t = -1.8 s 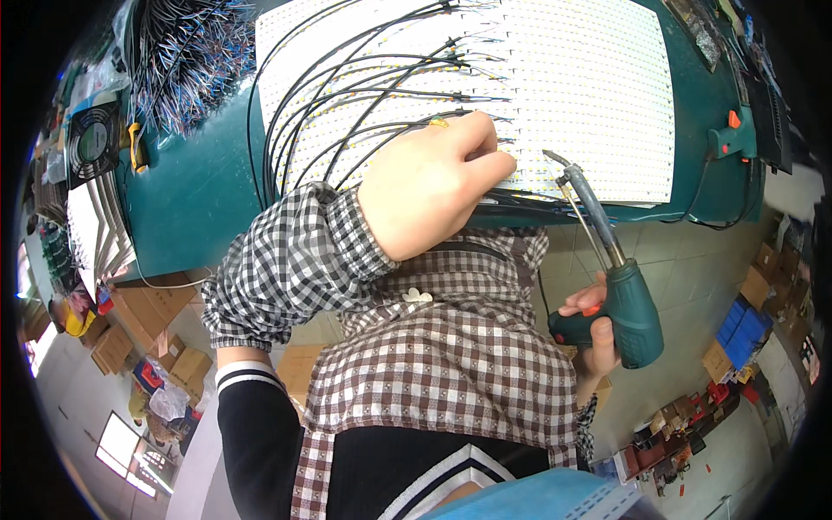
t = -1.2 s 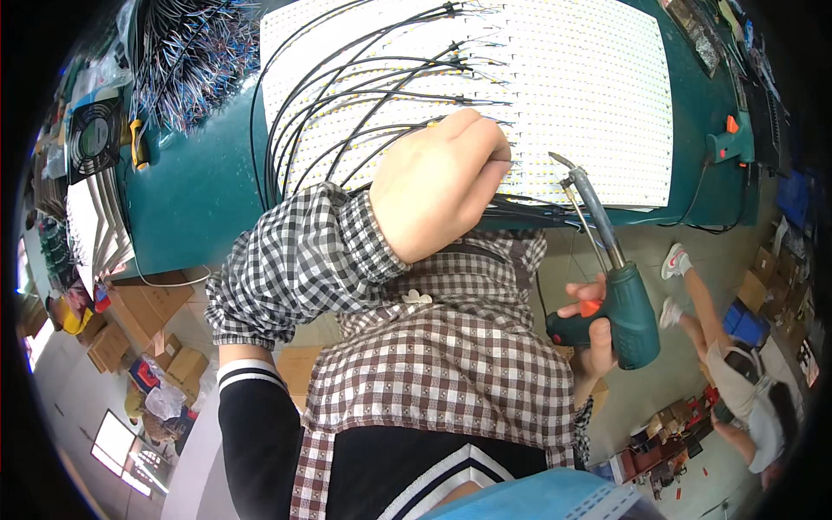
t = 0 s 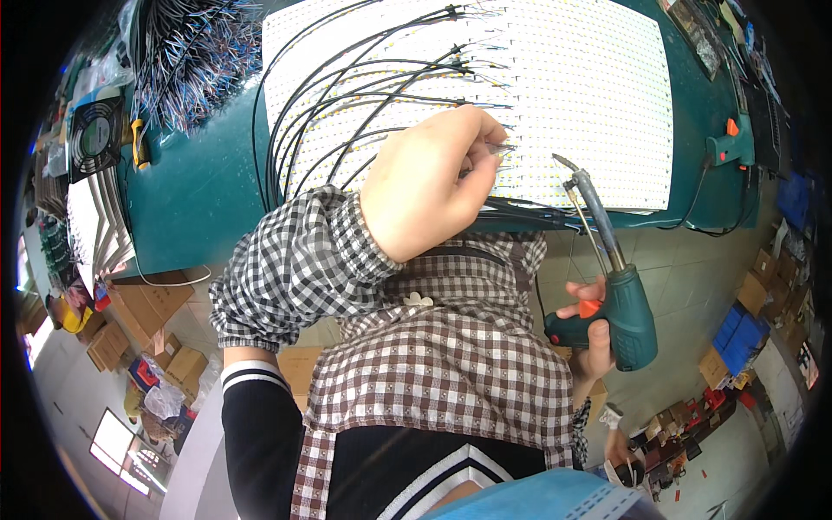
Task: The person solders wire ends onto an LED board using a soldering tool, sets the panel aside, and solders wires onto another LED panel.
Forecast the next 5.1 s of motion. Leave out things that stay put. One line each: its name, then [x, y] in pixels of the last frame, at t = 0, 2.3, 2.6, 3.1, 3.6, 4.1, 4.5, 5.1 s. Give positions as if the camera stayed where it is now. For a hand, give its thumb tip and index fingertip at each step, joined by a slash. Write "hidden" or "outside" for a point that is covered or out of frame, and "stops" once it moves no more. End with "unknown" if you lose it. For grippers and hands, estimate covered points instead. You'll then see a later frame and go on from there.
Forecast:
green soldering gun: [624, 302] [615, 300] [616, 301] [634, 302] [663, 265] [681, 265] [686, 299] [709, 305]
bundle of black cables: [510, 213] [510, 213] [510, 213] [510, 213] [549, 227] [513, 238] [354, 203] [332, 34]
black cable with wire leads: [364, 138] hidden [376, 152] [381, 155] [385, 164] [387, 172] stops
right hand: [598, 325]/[599, 272] [585, 326]/[585, 274] [588, 326]/[587, 272] [608, 324]/[600, 280] [649, 288]/[640, 249] [666, 295]/[653, 240] [671, 325]/[668, 265] [697, 323]/[695, 269]

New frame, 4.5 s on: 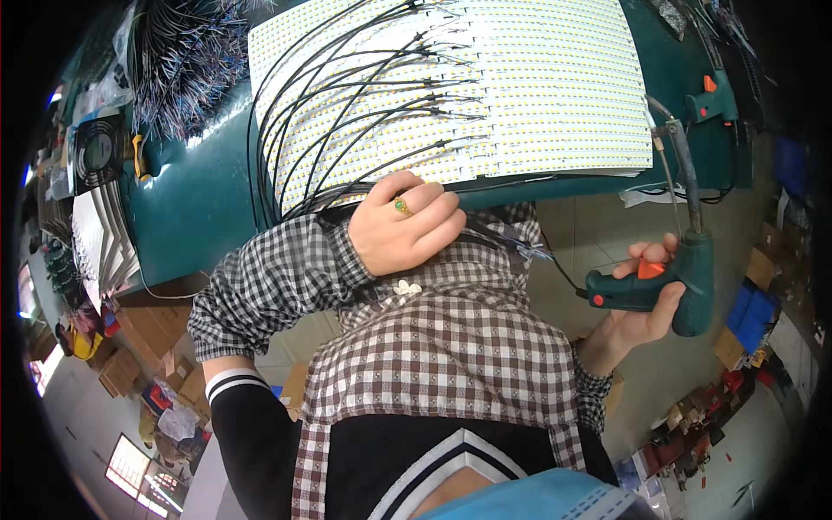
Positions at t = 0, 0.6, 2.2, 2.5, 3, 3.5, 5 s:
green soldering gun: [693, 264] [718, 269] [711, 263] [712, 260] [716, 264] [720, 276] [697, 269]
bundle of black cables: [341, 198] [296, 28] [324, 68] [305, 78] [339, 41] stops
left hand: [439, 223]/[458, 207] [219, 78]/[231, 47] [457, 99]/[457, 80] [440, 85]/[433, 76] [371, 65]/[357, 51] unknown
right hand: [681, 293]/[669, 231] [708, 289]/[698, 234] [697, 295]/[684, 233] [699, 294]/[685, 230] [703, 295]/[692, 236] [710, 295]/[703, 242] [686, 306]/[667, 235]

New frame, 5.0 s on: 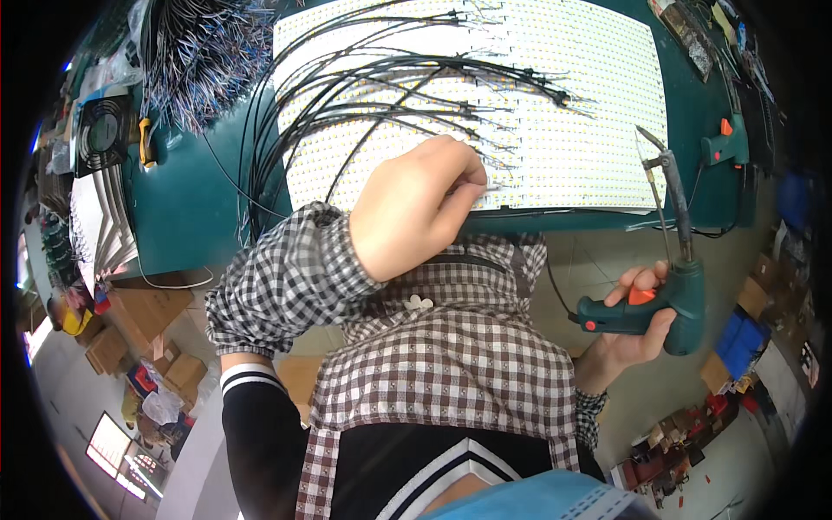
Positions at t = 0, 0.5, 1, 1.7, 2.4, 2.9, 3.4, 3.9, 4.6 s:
green soldering gun: [684, 290] [662, 304] [654, 310] [616, 320] [612, 319] [607, 316] [610, 317] [617, 315] [628, 308]
left hand: [475, 192]/[477, 182] [485, 181]/[483, 175] [489, 188]/[488, 182] [491, 186]/[486, 182] [491, 189]/[486, 184] [491, 190]/[485, 183] [490, 190]/[484, 182] [489, 196]/[492, 190] [498, 190]/[493, 183]
right hand: [672, 323]/[658, 259] [644, 336]/[633, 278] [633, 341]/[627, 283] [589, 347]/[576, 313] [580, 349]/[583, 294] [575, 343]/[580, 293] [576, 347]/[576, 305] [590, 343]/[592, 289] [601, 337]/[601, 282]

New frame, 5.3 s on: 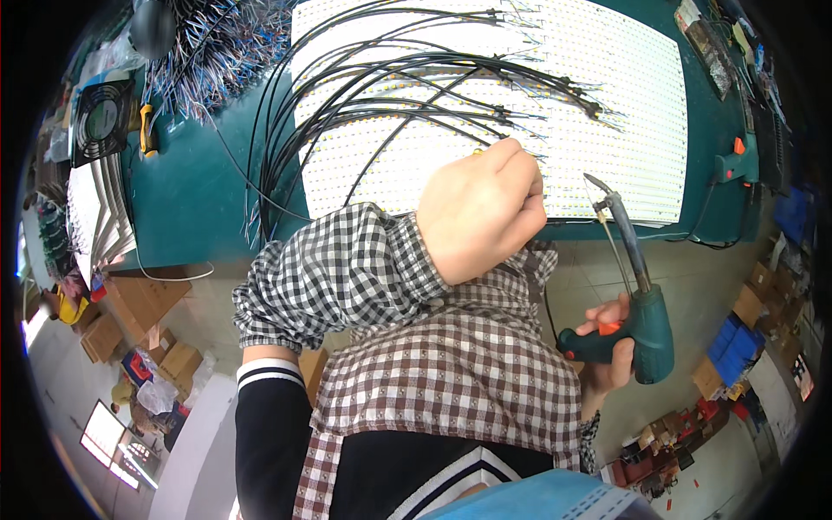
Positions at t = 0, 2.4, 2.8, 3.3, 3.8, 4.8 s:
green soldering gun: [649, 318] [629, 330] [653, 332] [661, 330] [669, 331] [652, 337]
black cable with wire leads: [302, 217] [310, 214] [363, 194] stops
black cable with wire leads: hidden hidden hidden [453, 220] [421, 236] [395, 217]
left hand: [531, 197]/[528, 190] [530, 193]/[528, 187] [524, 231]/[543, 214] [546, 238]/[564, 221] [528, 251]/[551, 238] [516, 215]/[520, 207]
right hand: [625, 347]/[620, 290] [601, 356]/[596, 315] [627, 352]/[617, 311] [642, 355]/[638, 298] [650, 353]/[646, 297] [625, 363]/[629, 306]

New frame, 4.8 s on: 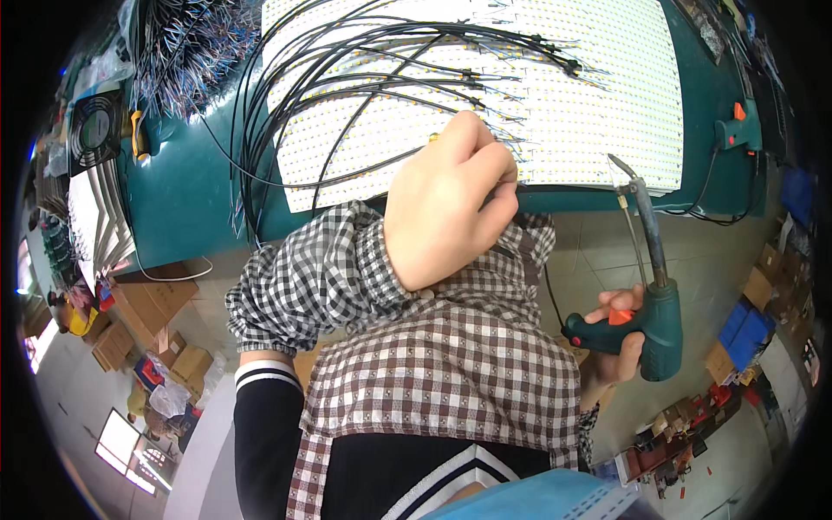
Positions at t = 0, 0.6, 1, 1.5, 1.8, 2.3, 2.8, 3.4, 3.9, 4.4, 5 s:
green soldering gun: [660, 315] [636, 322] [623, 322] [614, 316] [612, 315] [620, 318] [632, 315] [621, 317] [615, 316] stops
right hand: [633, 343]/[634, 282] [612, 351]/[610, 295] [592, 345]/[591, 302] [587, 341]/[589, 289] [582, 342]/[588, 288] [593, 343]/[593, 290] [608, 341]/[607, 285] [598, 344]/[595, 292] [587, 341]/[587, 288] [584, 341]/[581, 291] [581, 343]/[584, 289]

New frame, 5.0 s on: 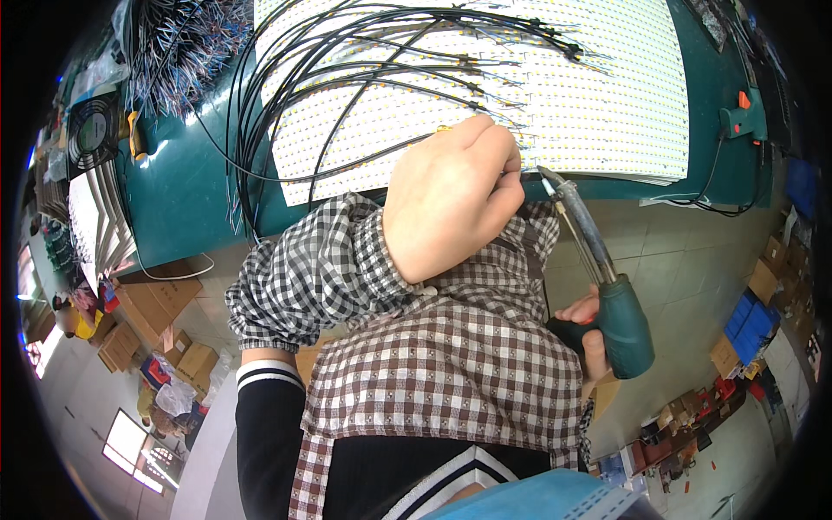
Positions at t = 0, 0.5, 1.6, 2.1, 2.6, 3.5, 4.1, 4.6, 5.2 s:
green soldering gun: [620, 311] [637, 302] [750, 246] [764, 220] [761, 189] [745, 170] [746, 170] [755, 178] [761, 172]
bundle of black cables: [387, 17] [387, 17] outside hidden hidden hidden hidden hidden hidden
black cable with wire leads: [370, 191] [372, 186] [366, 223] [366, 223] [366, 223] [366, 223] [434, 206] [411, 130] [402, 126]
left hand: [506, 174]/[503, 167] [509, 169]/[506, 160] outside unknown
right hand: [589, 336]/[592, 280] [608, 330]/[598, 281] [745, 269]/[725, 214] [758, 244]/[737, 180] [753, 206]/[734, 149] [756, 195]/[725, 143] [757, 192]/[728, 148] [757, 188]/[731, 146] [768, 191]/[742, 149]

